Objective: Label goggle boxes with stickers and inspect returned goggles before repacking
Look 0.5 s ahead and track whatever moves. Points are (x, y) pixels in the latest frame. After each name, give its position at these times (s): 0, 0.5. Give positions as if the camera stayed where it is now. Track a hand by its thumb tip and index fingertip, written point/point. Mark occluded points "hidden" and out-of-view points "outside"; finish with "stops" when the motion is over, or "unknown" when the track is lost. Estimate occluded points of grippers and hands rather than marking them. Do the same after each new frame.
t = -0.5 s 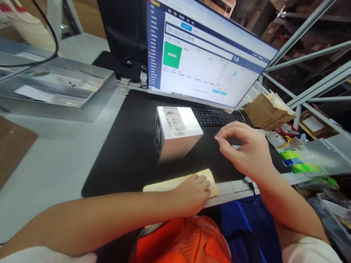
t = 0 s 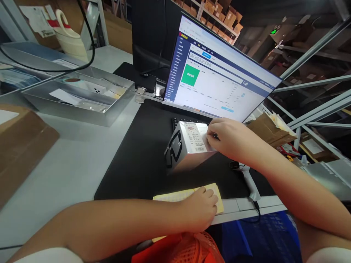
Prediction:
right hand: (209, 135)/(213, 144) (206, 154)/(203, 137)

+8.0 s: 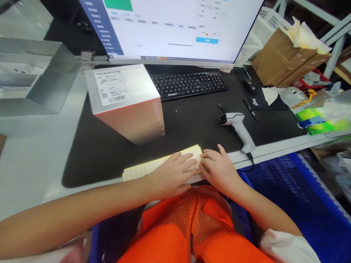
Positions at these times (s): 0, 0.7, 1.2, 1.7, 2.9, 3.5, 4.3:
right hand: (200, 164)/(201, 168) (203, 165)/(202, 167) (202, 164)/(201, 167) (203, 165)/(202, 167) (203, 165)/(203, 167) (201, 164)/(203, 168) (208, 134)/(207, 139)

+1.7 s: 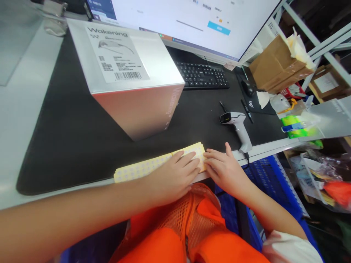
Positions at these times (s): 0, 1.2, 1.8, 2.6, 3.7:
silver goggle box: (132, 80) (132, 80) (132, 80) (132, 80) (128, 93)
left hand: (194, 184)/(202, 169) (194, 183)/(202, 169) (195, 184)/(203, 174) (193, 187)/(198, 171) (192, 189)/(194, 172)
right hand: (207, 164)/(204, 165) (206, 163)/(205, 166) (203, 163)/(204, 166) (228, 133)/(228, 138) (164, 93)/(146, 56)

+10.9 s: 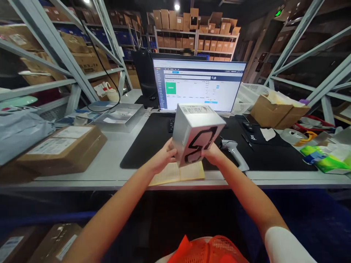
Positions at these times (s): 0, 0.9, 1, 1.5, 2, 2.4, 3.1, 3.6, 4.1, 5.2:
silver goggle box: (196, 134) (173, 128) stops
small round sticker: hidden hidden hidden hidden hidden hidden hidden hidden (204, 168) (178, 119)
left hand: (177, 147)/(182, 140) (171, 153)/(168, 140) (168, 155)/(166, 147) (195, 178)/(196, 169) (194, 179)/(196, 169) (193, 178)/(195, 169) (194, 177)/(194, 170) (197, 176)/(195, 171) (194, 178)/(194, 171) (194, 179)/(192, 171)
right hand: (198, 153)/(192, 141) (200, 168)/(200, 170) (200, 168)/(200, 171) (200, 168)/(200, 172) (201, 168)/(201, 171) (202, 169)/(202, 173) (202, 170)/(201, 172) (199, 171)/(200, 175) (204, 167)/(204, 171) (179, 118)/(181, 122)

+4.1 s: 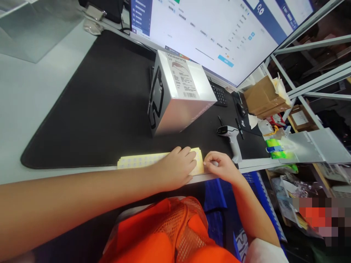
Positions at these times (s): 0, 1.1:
small round sticker: (206, 164) (203, 85)
right hand: (206, 163)/(207, 167) (208, 86)/(205, 95)

